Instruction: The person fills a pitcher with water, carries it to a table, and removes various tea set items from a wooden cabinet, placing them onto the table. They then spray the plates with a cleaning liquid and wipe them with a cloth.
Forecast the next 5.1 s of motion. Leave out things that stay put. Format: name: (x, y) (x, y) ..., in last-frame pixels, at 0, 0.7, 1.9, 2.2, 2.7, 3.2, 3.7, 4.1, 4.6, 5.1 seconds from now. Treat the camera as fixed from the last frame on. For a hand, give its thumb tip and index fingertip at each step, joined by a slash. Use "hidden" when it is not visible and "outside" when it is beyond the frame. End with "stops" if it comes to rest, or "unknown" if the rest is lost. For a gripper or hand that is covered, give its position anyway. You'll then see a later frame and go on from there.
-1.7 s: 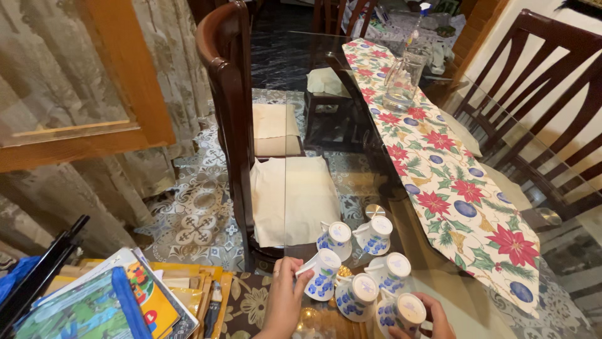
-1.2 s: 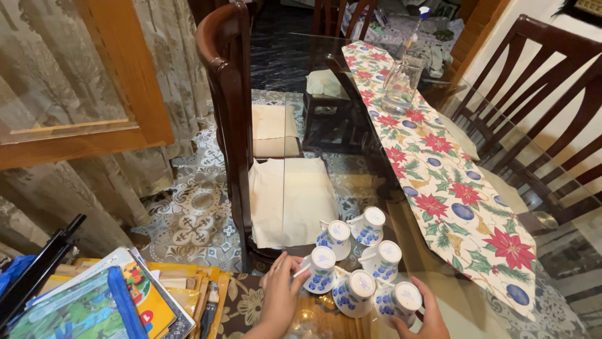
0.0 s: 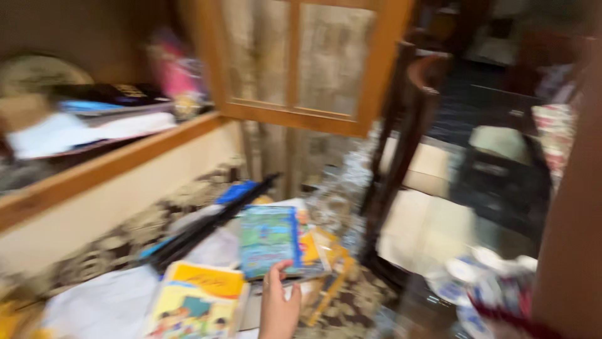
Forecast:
white lidded teapot: outside outside outside outside (160, 244) (442, 223) (557, 186) (536, 210) (529, 231) (527, 236)
left hand: (298, 288)/(289, 266) outside outside outside (197, 247)/(140, 204) (450, 242)/(422, 173) (550, 198)/(551, 144) (529, 217)/(533, 175) (520, 236)/(526, 198) (517, 240)/(524, 203)
right hand: (470, 118)/(418, 109) (198, 216)/(162, 249) outside (30, 119)/(24, 140) (259, 198)/(242, 205) (542, 239)/(524, 253) outside (598, 228)/(582, 231) (583, 256)/(569, 255) (584, 256)/(568, 257)

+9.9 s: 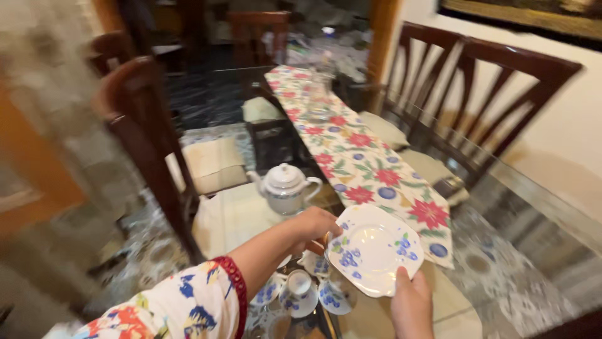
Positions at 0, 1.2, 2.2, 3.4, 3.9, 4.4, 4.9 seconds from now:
stack of blue-flowered saucers: (374, 250) (386, 263) (341, 267) hidden hidden hidden hidden
left hand: (342, 231)/(344, 231) (365, 244)/(368, 245) outside unknown
right hand: (402, 268)/(396, 264) (402, 284)/(410, 286) (184, 324)/(176, 316) unknown

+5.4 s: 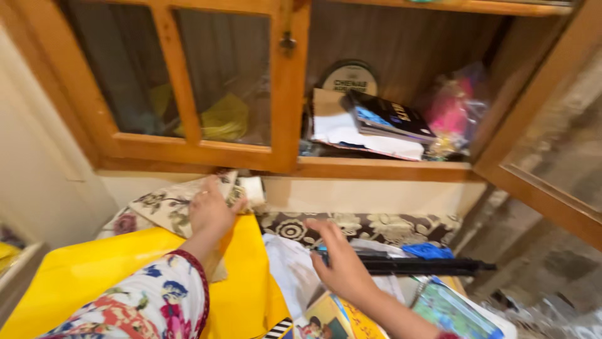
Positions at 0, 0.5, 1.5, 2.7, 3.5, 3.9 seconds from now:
left glass-paned cabinet door: (183, 80) (176, 74) (177, 66) stops
right glass-paned cabinet door: (560, 141) (560, 141) outside (556, 95) (415, 69) (414, 73)
left hand: (240, 194)/(205, 175) (252, 239)/(230, 200) (338, 191)/(324, 149) (443, 252)/(467, 226) (298, 160)/(313, 121) (312, 162)/(314, 118)
right hand: (312, 255)/(306, 223) (277, 195)/(284, 148) outside (415, 288)/(452, 268) outside/(390, 331) outside

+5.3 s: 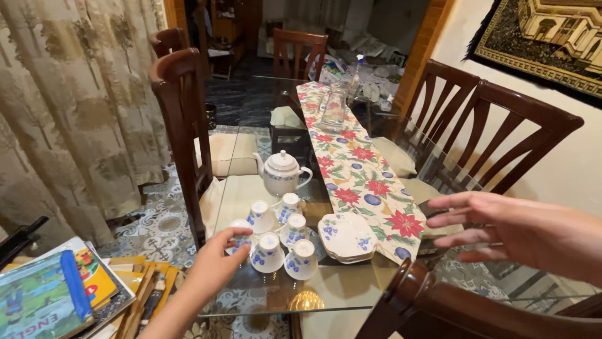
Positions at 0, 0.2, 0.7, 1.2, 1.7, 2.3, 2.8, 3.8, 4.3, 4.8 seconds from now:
stack of blue-flowered saucers: (347, 237) (347, 237) (351, 241) (355, 246) (362, 237) (355, 217) (346, 226) (310, 235) (297, 238) (303, 235)
single blue-flowered saucer: hidden hidden hidden hidden hidden hidden (356, 223) (401, 238) (392, 244) (383, 231)
left hand: (249, 248)/(250, 232) (258, 261)/(260, 247) (270, 272)/(277, 265) (283, 255)/(290, 253) (334, 237)/(328, 244) (335, 202)/(346, 208) (325, 199)/(335, 210) (280, 207)/(295, 216) (265, 209)/(283, 217) (283, 214)/(292, 218)
right hand: (469, 186)/(436, 199) (439, 215)/(429, 212) (363, 242)/(373, 250) (365, 241)/(363, 250) (376, 236)/(373, 241) (376, 212)/(368, 221) (381, 223)/(389, 225) (423, 238)/(422, 237) (409, 241)/(414, 242) (411, 236)/(407, 231)

